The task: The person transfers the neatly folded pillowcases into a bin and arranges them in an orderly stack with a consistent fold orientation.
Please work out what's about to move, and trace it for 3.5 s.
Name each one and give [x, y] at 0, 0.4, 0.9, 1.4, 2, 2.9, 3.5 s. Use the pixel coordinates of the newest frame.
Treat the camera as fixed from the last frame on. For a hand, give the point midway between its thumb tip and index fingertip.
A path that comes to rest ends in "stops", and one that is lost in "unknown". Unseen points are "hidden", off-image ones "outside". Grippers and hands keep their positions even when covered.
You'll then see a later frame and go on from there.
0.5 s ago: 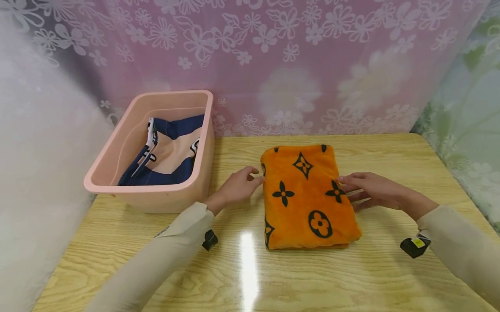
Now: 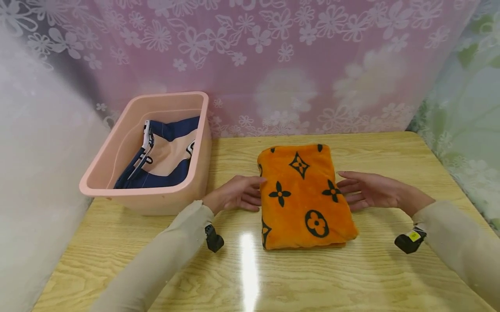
folded orange patterned pillowcase: [302, 196] [303, 196] [303, 196] [304, 196] [307, 196] [300, 162] hidden
left hand: [270, 184] [275, 187] [278, 189] [279, 188] [277, 184] [262, 145] unknown
right hand: [343, 178] [333, 182] [326, 184] [327, 180] [332, 177] [330, 141] unknown

